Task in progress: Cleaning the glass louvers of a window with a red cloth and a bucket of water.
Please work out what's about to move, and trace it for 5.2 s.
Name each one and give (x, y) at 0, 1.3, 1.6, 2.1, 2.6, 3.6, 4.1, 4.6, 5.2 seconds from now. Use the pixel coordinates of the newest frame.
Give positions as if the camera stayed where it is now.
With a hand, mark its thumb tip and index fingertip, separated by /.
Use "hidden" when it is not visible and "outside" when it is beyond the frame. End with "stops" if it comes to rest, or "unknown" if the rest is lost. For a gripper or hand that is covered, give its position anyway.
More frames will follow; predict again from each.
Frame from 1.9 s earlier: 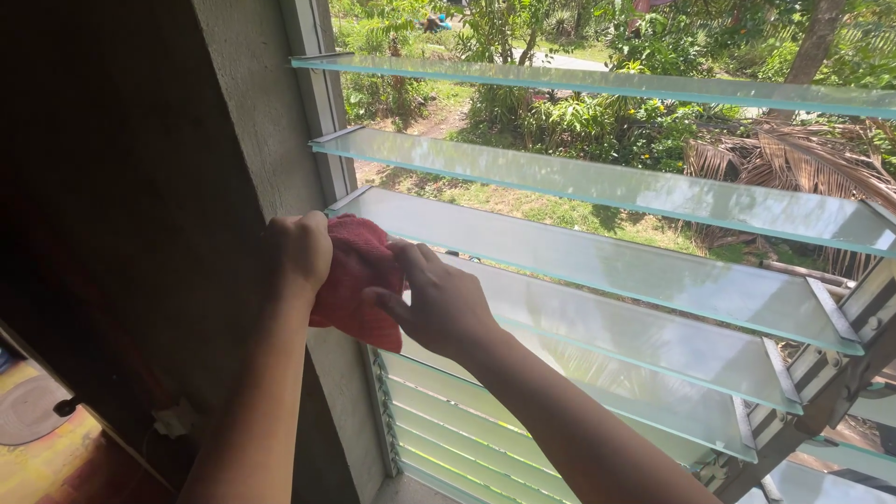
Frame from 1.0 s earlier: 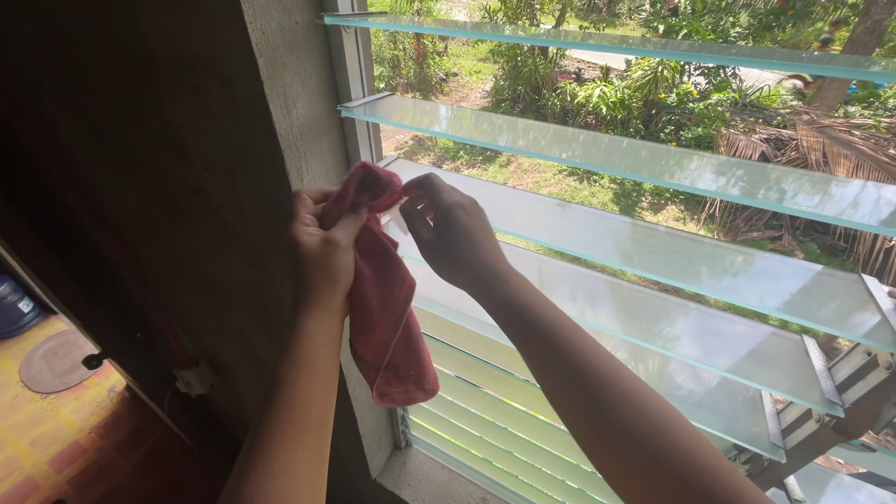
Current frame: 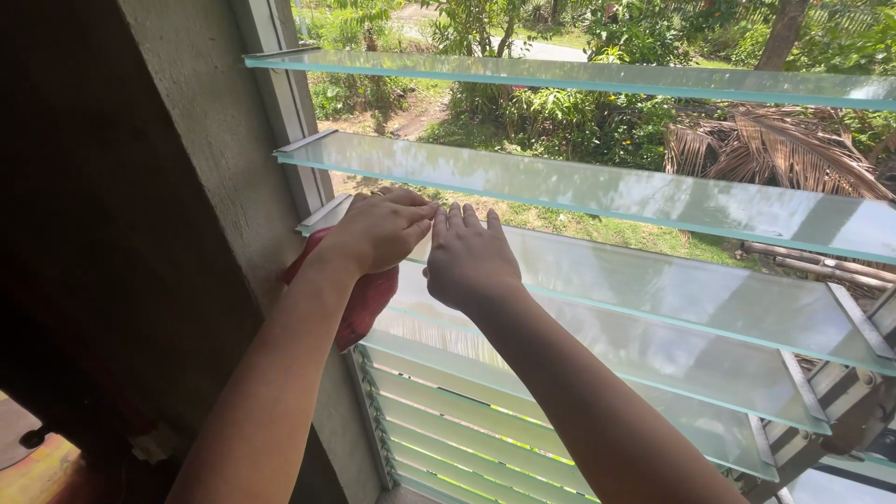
red cloth: (357, 297) (301, 318) (314, 296) (297, 296) (306, 274) (332, 272) (332, 281) (339, 328) (490, 370)
linked frosted glass window louvers: (595, 276) (595, 276) (595, 276) (595, 276) (603, 280) (608, 253) (617, 254) (588, 278) (589, 292)
left hand: (423, 220)/(433, 205) (303, 227)/(301, 227) (324, 198)/(325, 184) (306, 207)/(313, 191) (259, 179)/(260, 160) (276, 195)/(270, 173) (280, 216)/(280, 197) (297, 263)/(306, 251) (491, 307)/(489, 316)
right hand: (431, 269)/(444, 212) (448, 253)/(442, 214) (449, 255)/(441, 217) (450, 255)/(441, 217) (452, 253)/(446, 217) (437, 242)/(452, 237) (445, 246)/(442, 209) (449, 306)/(438, 271) (524, 360)/(525, 324)

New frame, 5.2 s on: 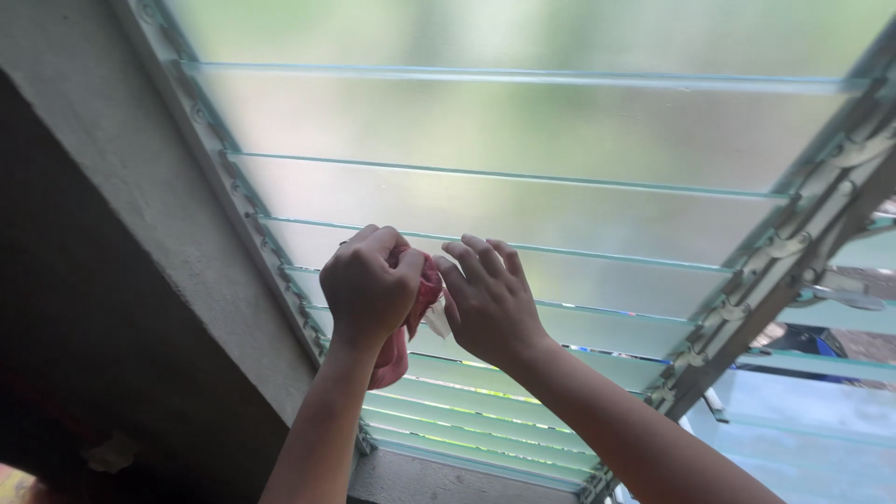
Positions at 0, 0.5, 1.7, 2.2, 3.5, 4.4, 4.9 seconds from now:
red cloth: (410, 308) (607, 349) (611, 386) (632, 326) (727, 352) (688, 373) (698, 403)
linked frosted glass window louvers: (490, 224) (490, 224) (477, 191) (510, 203) stops
left hand: (403, 247)/(404, 256) (635, 245)/(632, 254) (627, 303)/(620, 300) (629, 276)/(634, 263) (750, 302)/(754, 276) (694, 292)/(675, 270) (712, 331)/(686, 326)
right hand: (444, 294)/(440, 258) (830, 254)/(840, 223) (745, 325)/(825, 307) (744, 337)/(839, 316) (765, 331)/(782, 331) (766, 334)/(783, 320) (775, 370)/(805, 360)

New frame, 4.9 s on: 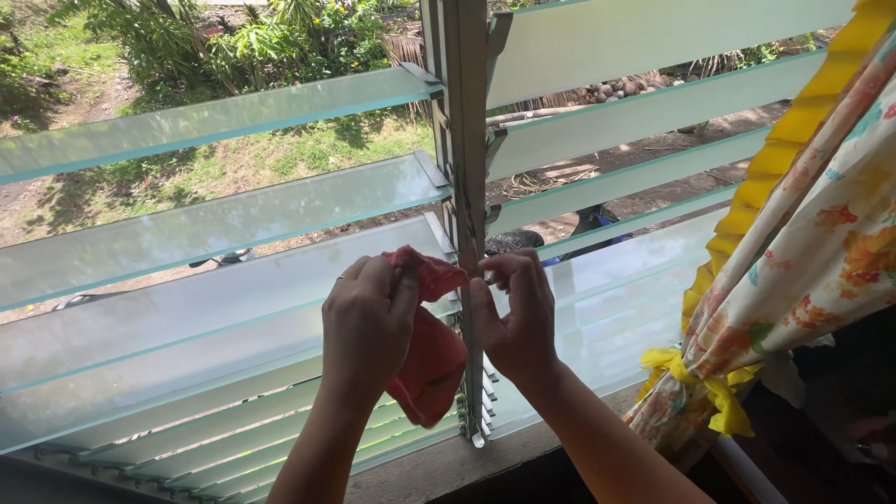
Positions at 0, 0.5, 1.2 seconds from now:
red cloth: (426, 336) (368, 369) (423, 393)
left hand: (416, 271)/(398, 276) (294, 271)/(322, 283) (246, 471)/(237, 493)
right hand: (476, 282)/(487, 266) (395, 375)/(400, 358) (423, 303)/(423, 290)

